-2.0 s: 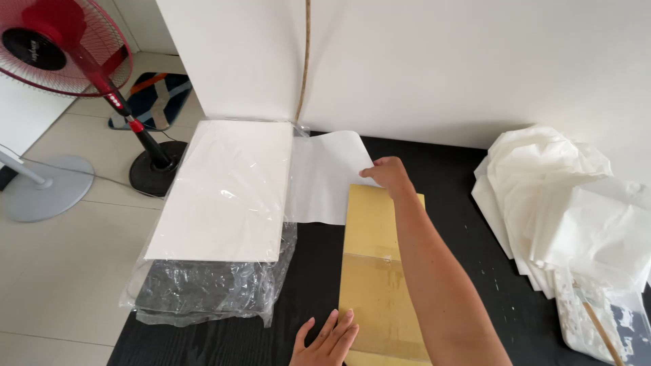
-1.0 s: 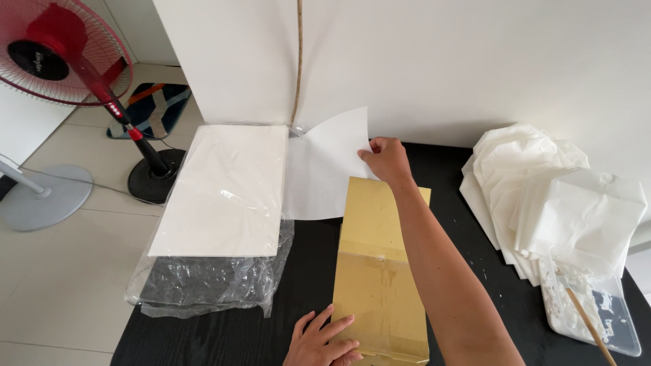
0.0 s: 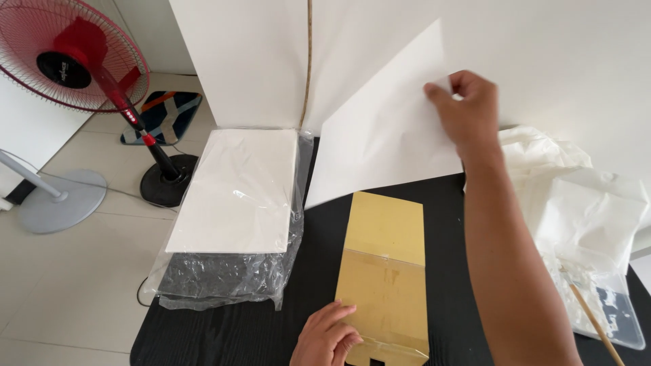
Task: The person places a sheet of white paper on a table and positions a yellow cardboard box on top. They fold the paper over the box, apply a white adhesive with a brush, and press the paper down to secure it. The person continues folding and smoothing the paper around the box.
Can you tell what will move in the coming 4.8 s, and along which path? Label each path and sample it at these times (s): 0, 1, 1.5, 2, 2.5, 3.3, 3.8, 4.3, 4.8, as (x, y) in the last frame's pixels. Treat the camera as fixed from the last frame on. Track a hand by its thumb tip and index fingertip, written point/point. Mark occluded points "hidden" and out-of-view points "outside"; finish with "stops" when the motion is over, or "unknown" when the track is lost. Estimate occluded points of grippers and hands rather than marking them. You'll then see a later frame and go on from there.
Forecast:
white paper sheet: (392, 132) (442, 242) (565, 270) (548, 283) (422, 238) (394, 233) (393, 221) (427, 195) (383, 218)
flat yellow cardboard box: (384, 266) (364, 293) (370, 271) (379, 291) (389, 312) (389, 312) (384, 296) (380, 298) (373, 302)
left hand: (358, 336)/(354, 339) (303, 258)/(295, 277) (313, 209)/(323, 205) (380, 216)/(362, 196) (362, 353)/(333, 293) (397, 269)/(383, 234) outside/(400, 322) unknown
right hand: (430, 86)/(439, 96) (520, 292)/(526, 289) outside outside (507, 231)/(501, 236) (461, 234)/(466, 230) (461, 223)/(466, 221) (489, 213)/(486, 214) (452, 236)/(454, 229)

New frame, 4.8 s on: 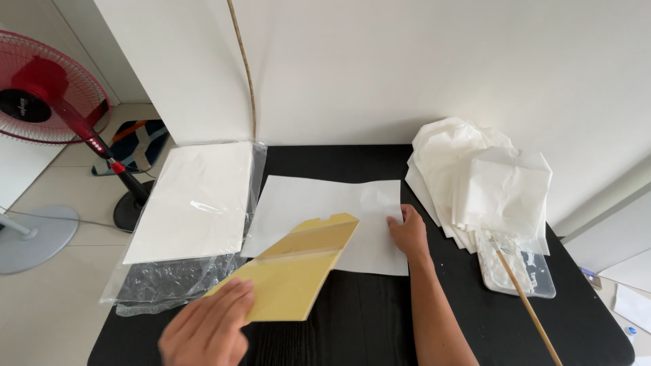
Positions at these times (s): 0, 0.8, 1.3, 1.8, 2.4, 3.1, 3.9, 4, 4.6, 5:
white paper sheet: (331, 208) (335, 185) (333, 182) (333, 182) (335, 184) (337, 187) stops
flat yellow cardboard box: (290, 266) (330, 266) (326, 266) (330, 267) stops
left hand: (219, 316)/(254, 296) (345, 277)/(317, 238) (325, 248)/(289, 221) (317, 231)/(311, 215) (317, 242)/(302, 217) (321, 243)/(308, 219) (305, 224)/(295, 207) (299, 226)/(292, 211) (309, 229)/(297, 214) (310, 226)/(305, 215)
right hand: (391, 217)/(395, 212) (382, 221)/(406, 204) (384, 233)/(401, 206) (388, 235)/(384, 214) (384, 229)/(395, 209) (399, 233)/(399, 213) (377, 224)/(389, 201) (365, 230)/(380, 207) (367, 227)/(376, 217) (358, 221)/(370, 215)

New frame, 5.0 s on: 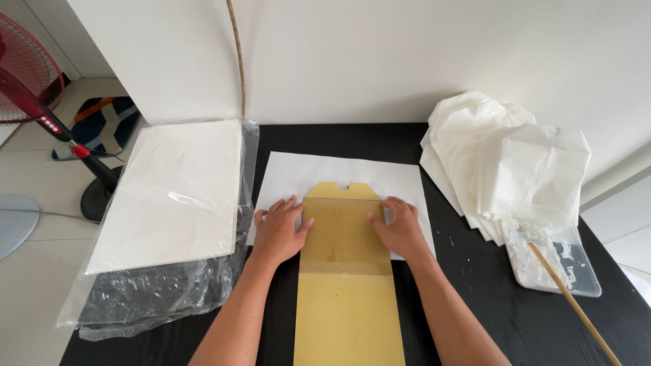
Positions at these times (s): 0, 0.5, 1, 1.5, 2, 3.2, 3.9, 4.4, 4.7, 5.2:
flat yellow cardboard box: (346, 272) (342, 277) (343, 263) (338, 258) (338, 258) (347, 255) stops
left hand: (312, 221)/(304, 207) (292, 219)/(299, 205) (294, 223)/(291, 208) (293, 216)/(291, 202) (300, 215)/(290, 199) (286, 208)/(263, 197) (291, 209)/(287, 206) (314, 218)/(313, 214) (309, 216)/(306, 209) (300, 213)/(298, 205)
right hand: (369, 214)/(381, 205) (364, 205)/(370, 196) (367, 190)/(375, 183) (365, 196)/(367, 181) (366, 195)/(370, 179) (360, 218)/(363, 199) stops

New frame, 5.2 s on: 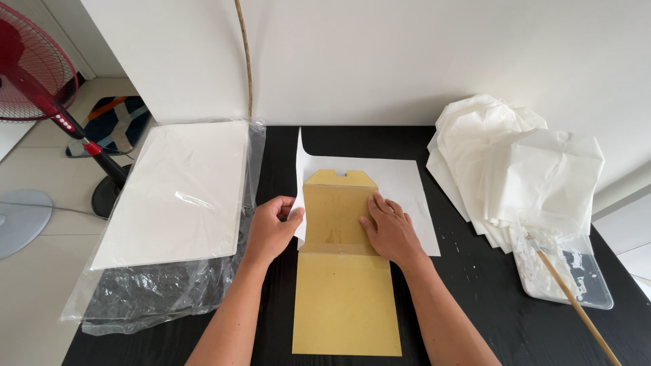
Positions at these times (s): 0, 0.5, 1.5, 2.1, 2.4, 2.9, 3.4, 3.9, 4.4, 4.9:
white paper sheet: (351, 165) (352, 164) (332, 195) (331, 191) (332, 192) (336, 195) (337, 196) (336, 199) (339, 201) (342, 201)
left hand: (303, 215)/(302, 207) (313, 220)/(311, 211) (327, 198)/(316, 179) (349, 222)/(335, 195) (359, 245)/(337, 198) (344, 221)/(336, 198) (343, 218)/(335, 193) (351, 230)/(311, 168) (349, 222)/(331, 191) (348, 222)/(335, 195)
right hand: (362, 218)/(371, 200) (361, 216)/(371, 198) (358, 217)/(368, 198) (358, 221)/(368, 199) (355, 219)/(369, 196) (384, 217)/(416, 202) (391, 211)/(424, 201) (389, 222)/(420, 210) (389, 226)/(420, 205) (391, 206)/(434, 193)

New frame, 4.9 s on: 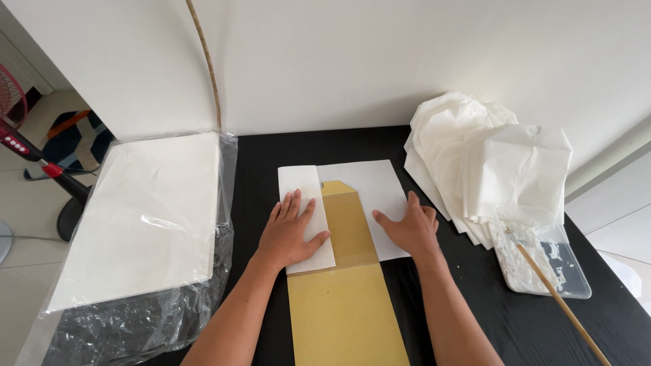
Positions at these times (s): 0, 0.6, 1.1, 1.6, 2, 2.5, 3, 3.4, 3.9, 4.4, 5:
right hand: (371, 212)/(413, 194) (387, 207)/(427, 190) (388, 187)/(363, 201) (347, 220)/(348, 200) (337, 223)/(345, 203) (329, 199)/(344, 184) (323, 178)/(340, 166) (332, 214)/(348, 195) (333, 267)/(357, 230) (319, 268)/(352, 222) (312, 280)/(336, 232)

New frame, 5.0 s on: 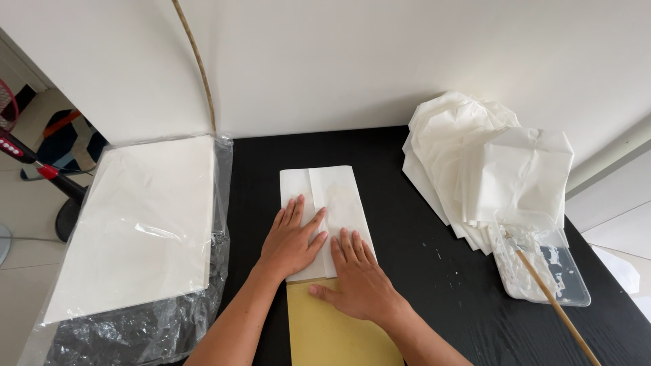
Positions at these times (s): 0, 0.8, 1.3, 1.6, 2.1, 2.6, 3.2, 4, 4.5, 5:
white paper sheet: (325, 222) (297, 248) (302, 327) (334, 319) (336, 313) (346, 318) (349, 323) (382, 300) (385, 302) (382, 314)
flat yellow cardboard box: (331, 313) (381, 285) (345, 241) (322, 226) stops
long wooden glue brush: (555, 304) (555, 304) (555, 304) (555, 304) (555, 304) (555, 304) (555, 304) (585, 319) (624, 363) (533, 315)
left hand: (325, 232)/(323, 207) (307, 258)/(289, 238) (330, 310)/(297, 297) (330, 321)/(299, 280) outside/(323, 343) outside/(335, 350) (391, 239)/(380, 215) (384, 246)/(381, 232) (387, 242)/(384, 233) (391, 244)/(387, 229)
right hand: (310, 286)/(333, 236) (371, 244)/(386, 222) (397, 233)/(405, 219) (375, 278)/(383, 242) outside/(373, 355) (425, 358)/(432, 336) outside/(475, 353) (642, 365)/(630, 347) outside (580, 340)/(564, 328)

